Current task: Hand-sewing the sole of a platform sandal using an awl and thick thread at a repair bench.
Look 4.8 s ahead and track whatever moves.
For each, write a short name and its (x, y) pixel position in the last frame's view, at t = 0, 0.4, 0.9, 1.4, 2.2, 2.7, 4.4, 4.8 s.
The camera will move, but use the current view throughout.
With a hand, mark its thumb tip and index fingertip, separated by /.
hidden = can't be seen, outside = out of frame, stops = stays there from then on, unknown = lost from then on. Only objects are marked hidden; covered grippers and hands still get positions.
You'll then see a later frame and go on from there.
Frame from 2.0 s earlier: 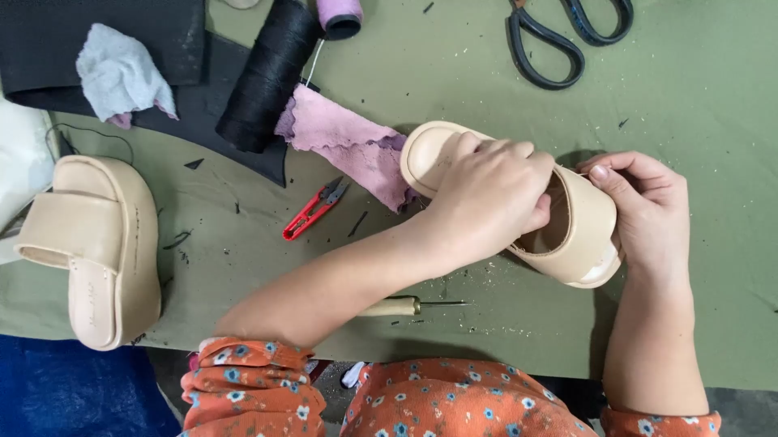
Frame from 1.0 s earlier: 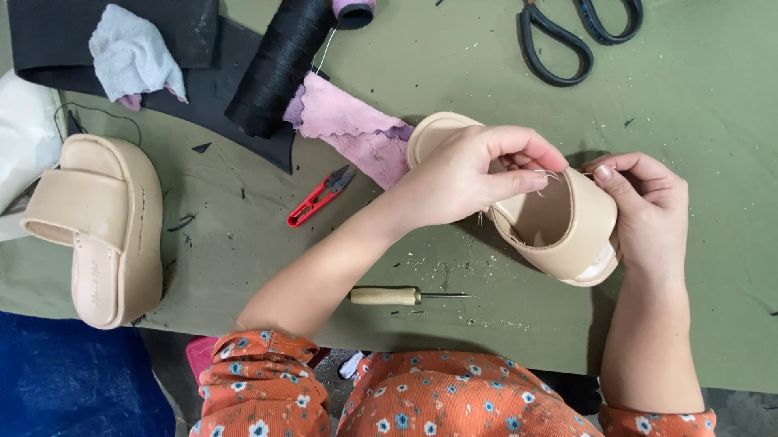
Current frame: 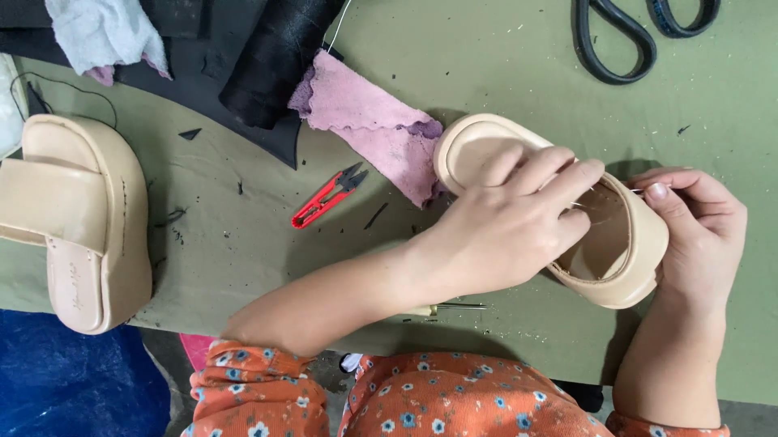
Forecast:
beige platform sandal: (577, 218) (557, 213) (570, 217) (576, 224) (579, 227) (578, 231) (582, 227) (585, 227)
thick white thread: (596, 194) (577, 192) (597, 219) (606, 206) (597, 204) (611, 208) (700, 205) (669, 201)
left hand: (564, 206)/(554, 222) (539, 233)/(552, 194) (597, 237)/(578, 247) (593, 217)/(592, 220) (575, 208)/(574, 211) (609, 230)/(608, 234) (578, 245)/(574, 254) (561, 251)/(548, 261)
right hand: (649, 184)/(644, 188) (649, 187)/(647, 190) (653, 185)/(648, 191) (655, 187)/(647, 193) (652, 188)/(648, 193) (658, 186)/(652, 193) (749, 192)/(770, 144) (677, 204)/(667, 216)

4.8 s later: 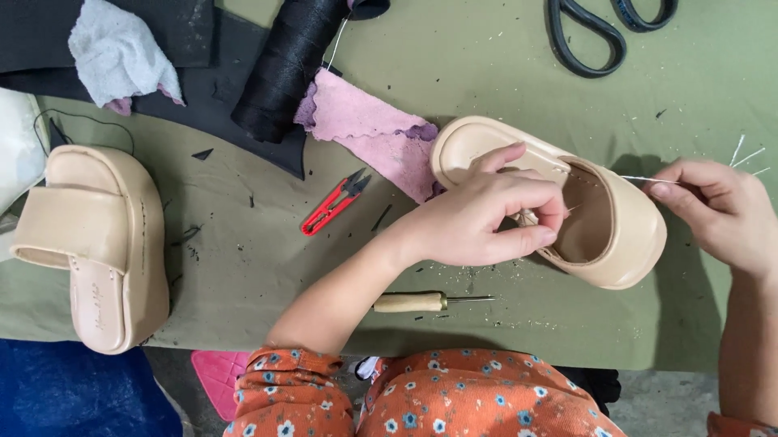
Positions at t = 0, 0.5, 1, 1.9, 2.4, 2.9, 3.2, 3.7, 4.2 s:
beige platform sandal: (566, 204) (523, 247) (533, 249) (526, 250) (530, 246) (562, 256) (561, 255) (551, 249) (544, 245)
thick white thread: (644, 180) (586, 278) (588, 294) (607, 275) (604, 282) (633, 271) (623, 272) (615, 264) (613, 260)
left hand: (548, 228)/(537, 239) (483, 309)/(476, 313) (479, 307)/(474, 313) (468, 307)/(477, 307) (476, 305)/(486, 303) (560, 288)/(574, 289) (547, 287)/(549, 299) (550, 282)/(540, 307) (564, 291)/(552, 303)
right hand: (657, 186)/(649, 198) (673, 300)/(641, 304) (662, 299)/(636, 311) (659, 270)/(637, 276) (658, 264)/(634, 278) (633, 293)/(678, 259) (624, 294)/(662, 258) (613, 299)/(648, 261) (614, 295)/(643, 263)

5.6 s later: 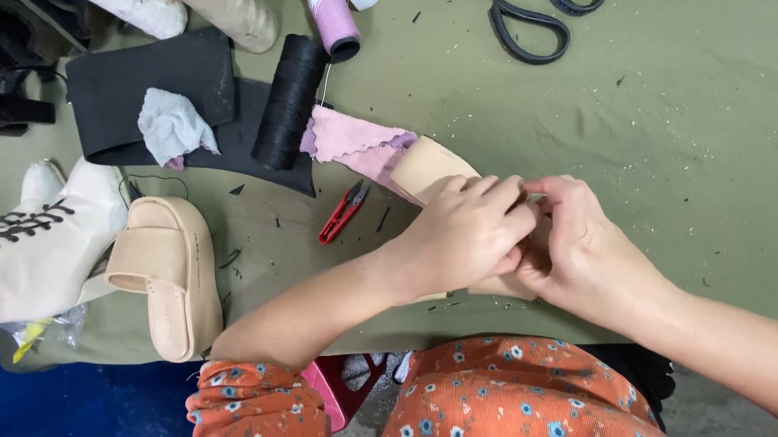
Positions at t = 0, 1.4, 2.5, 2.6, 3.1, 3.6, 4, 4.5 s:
beige platform sandal: (444, 182) (495, 220) (499, 216) (499, 216) (498, 219) (505, 204) (518, 188) (527, 188)
thick white thread: (535, 198) (543, 206) (550, 234) (551, 231) (575, 239) (576, 226) (563, 240) (585, 238)
left hand: (513, 238)/(514, 224) (430, 226)/(441, 215) (467, 269)/(459, 268) (467, 268)/(459, 265) (473, 268)/(466, 263) (482, 249)/(477, 240) (448, 173)/(460, 176) (456, 175)/(450, 178)
right hand: (520, 252)/(537, 186) (564, 225)/(558, 163) (565, 226)/(558, 228) (570, 221)/(563, 226) (611, 222)/(616, 239) (654, 188)/(646, 199) (652, 257)/(648, 255) (665, 268)/(674, 270)

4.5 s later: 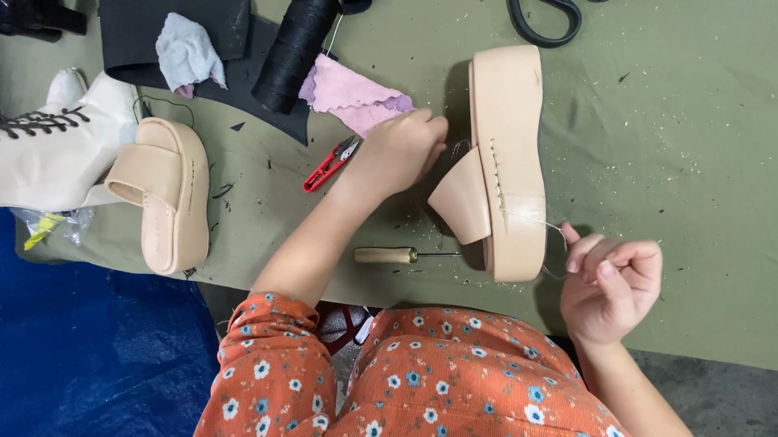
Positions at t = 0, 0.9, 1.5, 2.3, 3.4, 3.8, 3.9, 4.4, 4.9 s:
beige platform sandal: (501, 168) (543, 147) (558, 174) (526, 170) (521, 195) (535, 191) (535, 191) (525, 192) (526, 191)
wooden-handled awl: (404, 255) (404, 255) (403, 256) (378, 248) (366, 281) (371, 277) (372, 268) (417, 249) (496, 221)
thick white thread: (545, 226) (490, 191) stops
left hand: (435, 142)/(428, 144) (542, 301)/(594, 281) (415, 284)/(406, 247) (370, 262)/(367, 244) (349, 315)/(350, 304) (348, 311)/(353, 295) (343, 306)/(355, 288) (388, 298)/(411, 262) (483, 265)/(501, 232)
right hand: (603, 263)/(613, 267) (598, 254)/(617, 188) (618, 246)/(626, 171) (615, 239)/(633, 156) (612, 193)/(594, 156) (674, 162)/(666, 142) (669, 165)/(662, 151) (613, 183)/(607, 149) (603, 186)/(602, 151)

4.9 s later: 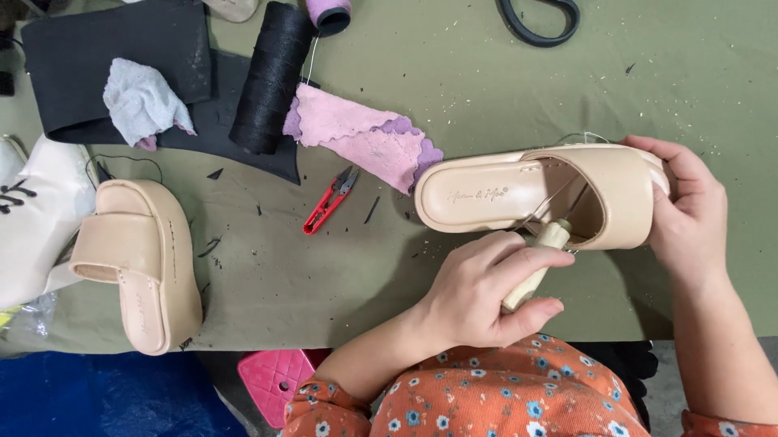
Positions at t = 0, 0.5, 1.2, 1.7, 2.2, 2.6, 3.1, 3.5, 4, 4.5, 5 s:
beige platform sandal: (542, 194) (524, 214) (475, 242) (471, 240) (452, 232) (505, 188) (548, 188) (547, 188) (479, 177) (523, 198) (521, 175)
wooden-handled awl: (547, 243) (550, 250) (492, 270) (435, 292) (425, 355) (429, 313) (552, 301) (560, 289) (443, 239) (408, 242) (400, 224)
left hand: (555, 301)/(564, 259) (530, 286)/(564, 265) (484, 293)/(460, 284) (428, 314)/(421, 289) (415, 379)/(408, 359) (414, 331)/(404, 313) (524, 296)/(481, 328) (531, 291)/(489, 313) (437, 270)/(392, 250) (403, 260)/(399, 253) (399, 242)/(392, 240)
right hand: (638, 182)/(629, 146) (635, 221)/(634, 187) (568, 300)/(593, 248) (558, 288)/(590, 228) (517, 294)/(481, 249) (527, 233)/(572, 220) (585, 135)/(635, 166) (582, 139)/(644, 173) (504, 127)/(521, 157) (442, 187)/(485, 196) (428, 112)/(452, 125)

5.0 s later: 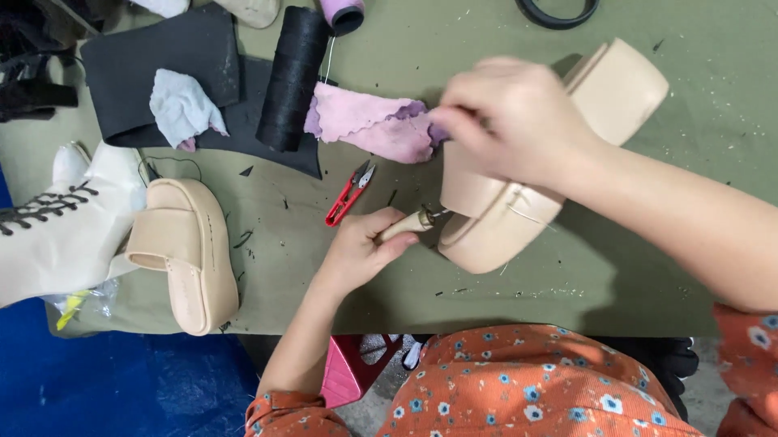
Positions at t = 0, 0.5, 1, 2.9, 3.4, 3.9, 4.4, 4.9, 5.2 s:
beige platform sandal: (541, 170) (563, 191) (529, 202) hidden (743, 114) (754, 142) (733, 209) (727, 212) (724, 196)
wooden-handled awl: (417, 221) (452, 250) (428, 239) hidden hidden hidden hidden (700, 292) (707, 280)
left hand: (416, 239)/(410, 237) (446, 267)/(435, 260) (427, 258)/(408, 252) (710, 233)/(694, 278) (717, 216)/(710, 214) (761, 231)/(729, 250) (685, 263)/(662, 285) (689, 291)/(654, 263) (640, 275)/(659, 255)
right hand: (438, 112)/(464, 123) (631, 128)/(618, 92) (613, 126)/(559, 99) unknown

